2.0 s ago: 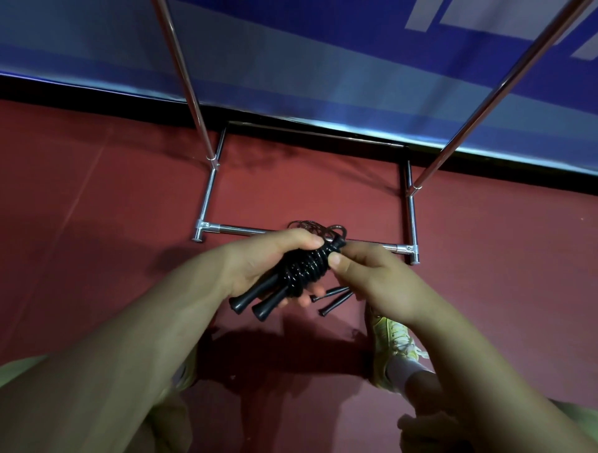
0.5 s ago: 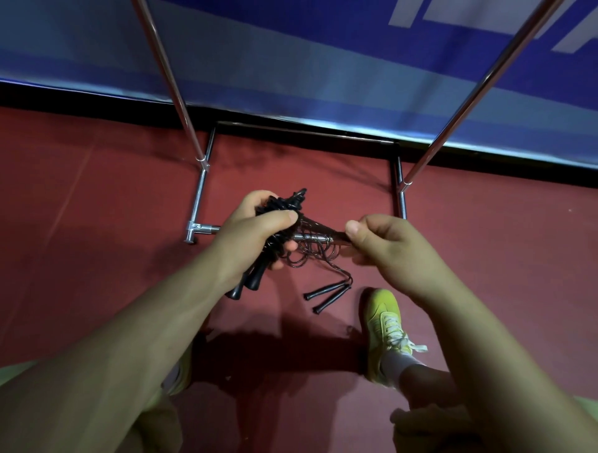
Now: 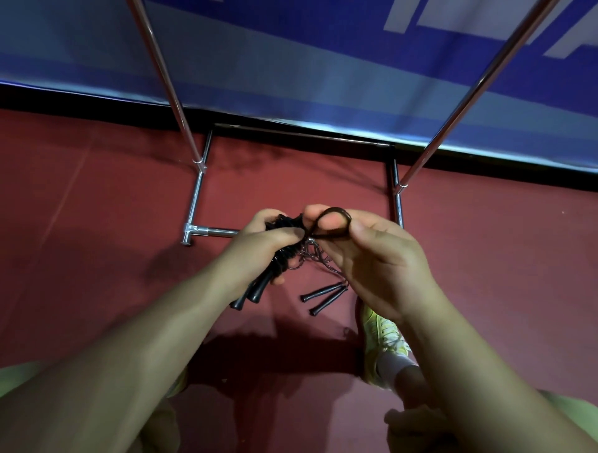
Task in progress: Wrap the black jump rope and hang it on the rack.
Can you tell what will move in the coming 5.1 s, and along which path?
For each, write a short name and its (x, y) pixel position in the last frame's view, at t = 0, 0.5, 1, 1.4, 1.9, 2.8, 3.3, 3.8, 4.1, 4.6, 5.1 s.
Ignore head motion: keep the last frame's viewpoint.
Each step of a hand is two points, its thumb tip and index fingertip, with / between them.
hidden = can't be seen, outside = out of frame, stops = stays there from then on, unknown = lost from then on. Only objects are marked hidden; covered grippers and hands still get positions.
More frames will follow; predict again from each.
black jump rope: (280, 252) (288, 251) (286, 273) (289, 270) (311, 284) (310, 247) (305, 250) (297, 259) (302, 248) (299, 283) (311, 269)
left hand: (302, 229)/(293, 219) (302, 227)/(307, 224) (323, 254)/(325, 243) (310, 224)/(313, 235) (319, 226)/(338, 254) (328, 246)/(324, 236) (330, 247)/(314, 228) (314, 220)/(296, 220) (318, 242)/(311, 212) (326, 243)/(296, 206) (334, 245)/(333, 259)
right hand: (348, 226)/(318, 222) (377, 203)/(353, 197) (355, 219)/(338, 215) (342, 215)/(343, 221) (333, 219)/(338, 222) (323, 236)/(336, 250) (319, 223)/(310, 233) (314, 241)/(313, 221) (311, 229)/(307, 230) (313, 221)/(302, 239) (344, 204)/(346, 215)

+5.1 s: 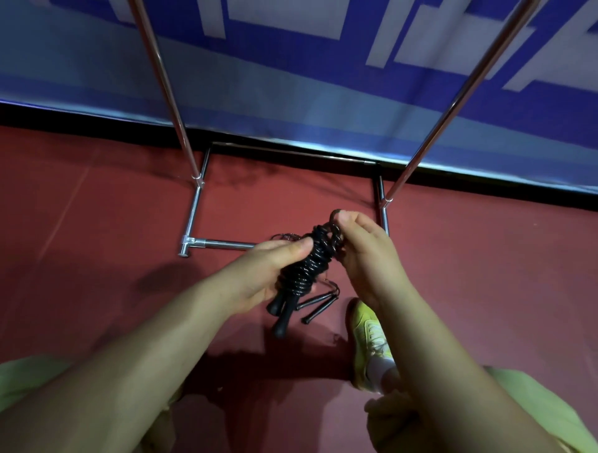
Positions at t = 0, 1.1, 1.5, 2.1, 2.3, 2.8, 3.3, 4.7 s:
black jump rope: (305, 271) outside outside outside outside hidden hidden hidden
black jump rope: (321, 300) (321, 300) (321, 300) (321, 300) (321, 300) (321, 300) (296, 259) (273, 298)

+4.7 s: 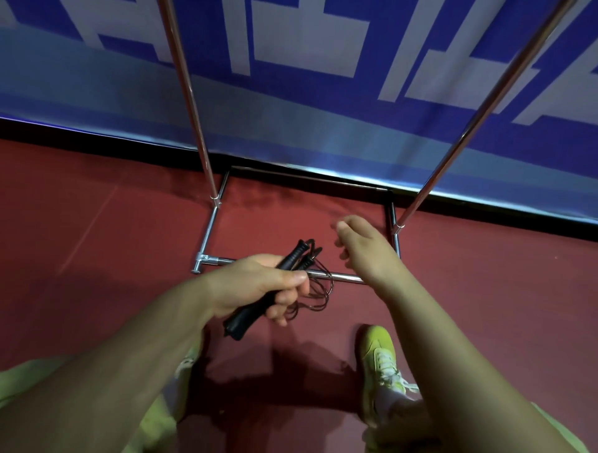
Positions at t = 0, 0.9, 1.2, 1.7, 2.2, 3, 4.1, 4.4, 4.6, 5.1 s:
black jump rope: (280, 285) (262, 227) (252, 221) (291, 267) (295, 243) (279, 239) (289, 231) (295, 232) (299, 233) (298, 237)
left hand: (307, 280)/(306, 291) (280, 219)/(296, 216) (277, 220)/(296, 198) (301, 307)/(315, 297) (320, 242)/(321, 238) (304, 217)/(307, 216) (292, 210)/(295, 232) (297, 212)/(299, 237) (298, 222)/(295, 242) (299, 242)/(293, 251)
right hand: (335, 222)/(326, 231) (320, 219)/(295, 248) (283, 241)/(275, 253) (297, 250)/(301, 253) (325, 209)/(319, 233) (309, 214)/(305, 239) (303, 216)/(311, 249) (304, 220)/(315, 250) (305, 220)/(311, 254) (315, 240)/(315, 239)

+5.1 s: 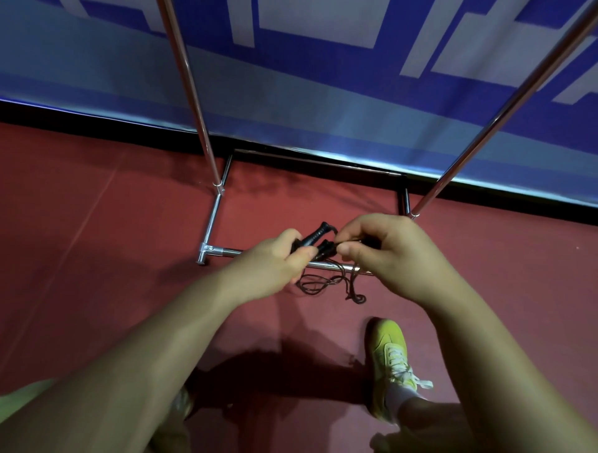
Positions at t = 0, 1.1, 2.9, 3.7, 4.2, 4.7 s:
black jump rope: (316, 248) (317, 245) (360, 269) (312, 231) (318, 238) (316, 239)
left hand: (314, 246)/(306, 255) (318, 223)/(321, 247) (351, 275)/(335, 305) (295, 222)/(289, 256) (317, 250)/(301, 251) (299, 222)/(315, 275)
right hand: (334, 247)/(335, 248) (326, 225)/(327, 252) (363, 216)/(352, 248) (321, 229)/(319, 264) (331, 223)/(326, 246) (334, 218)/(326, 253)

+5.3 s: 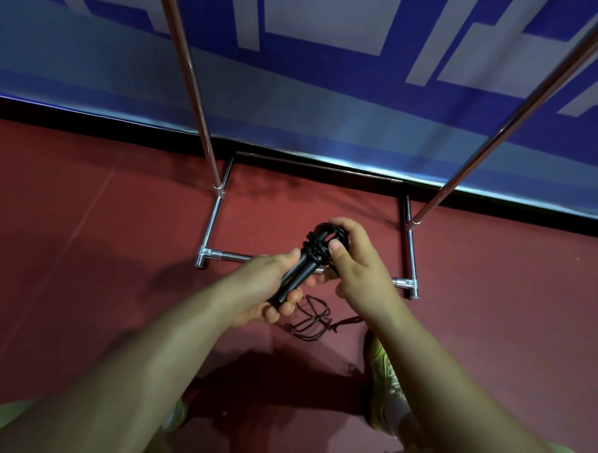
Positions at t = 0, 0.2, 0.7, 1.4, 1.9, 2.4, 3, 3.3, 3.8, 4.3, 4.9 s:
black jump rope: (313, 254) (313, 256) (316, 250) (322, 256) (318, 248) (319, 248) (313, 238) (316, 251) (321, 239) (320, 230) (311, 234)
left hand: (300, 248)/(314, 285) (305, 248)/(323, 282) (297, 243)/(298, 275) (307, 260)/(304, 236) (294, 236)/(310, 275) (306, 242)/(309, 285) (295, 237)/(296, 269) (303, 254)/(289, 248) (304, 243)/(320, 280) (294, 229)/(307, 269) (283, 239)/(274, 263)
right hand: (333, 239)/(327, 220) (328, 242)/(313, 232) (326, 238)/(324, 270) (332, 233)/(317, 252) (332, 233)/(321, 228) (329, 240)/(310, 247) (326, 237)/(319, 280) (324, 230)/(303, 277) (333, 229)/(336, 248) (330, 223)/(321, 254) (325, 225)/(305, 268)

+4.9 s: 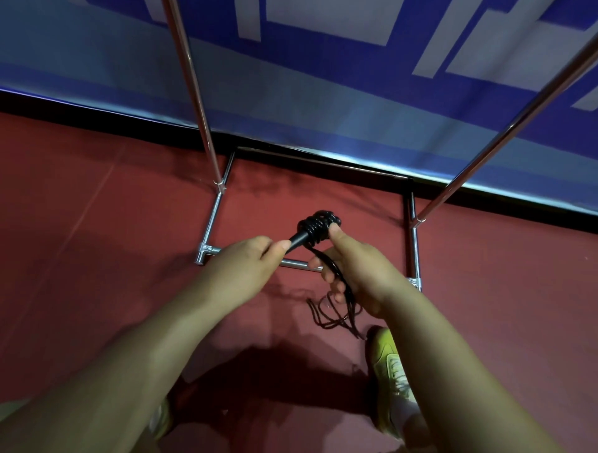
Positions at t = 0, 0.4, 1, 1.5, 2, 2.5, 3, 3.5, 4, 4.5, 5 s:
black jump rope: (313, 233) (321, 240) (320, 238) (314, 239) (314, 240) (312, 245) (316, 233) (313, 238) (306, 233) (305, 239) (310, 234)
left hand: (284, 237)/(275, 262) (305, 256)/(287, 255) (298, 234)/(315, 295) (292, 237)/(288, 280) (291, 247)/(280, 263) (306, 271)/(288, 266) (289, 224)/(316, 276) (302, 230)/(300, 279) (293, 232)/(286, 271) (295, 250)/(279, 255) (297, 246)/(303, 292)
right hand: (328, 223)/(307, 267) (329, 219)/(316, 265) (328, 225)/(324, 270) (323, 234)/(327, 280) (332, 223)/(317, 251) (325, 232)/(313, 234) (337, 220)/(320, 223) (324, 235)/(311, 245) (320, 230)/(312, 247) (314, 225)/(303, 243) (317, 239)/(313, 223)

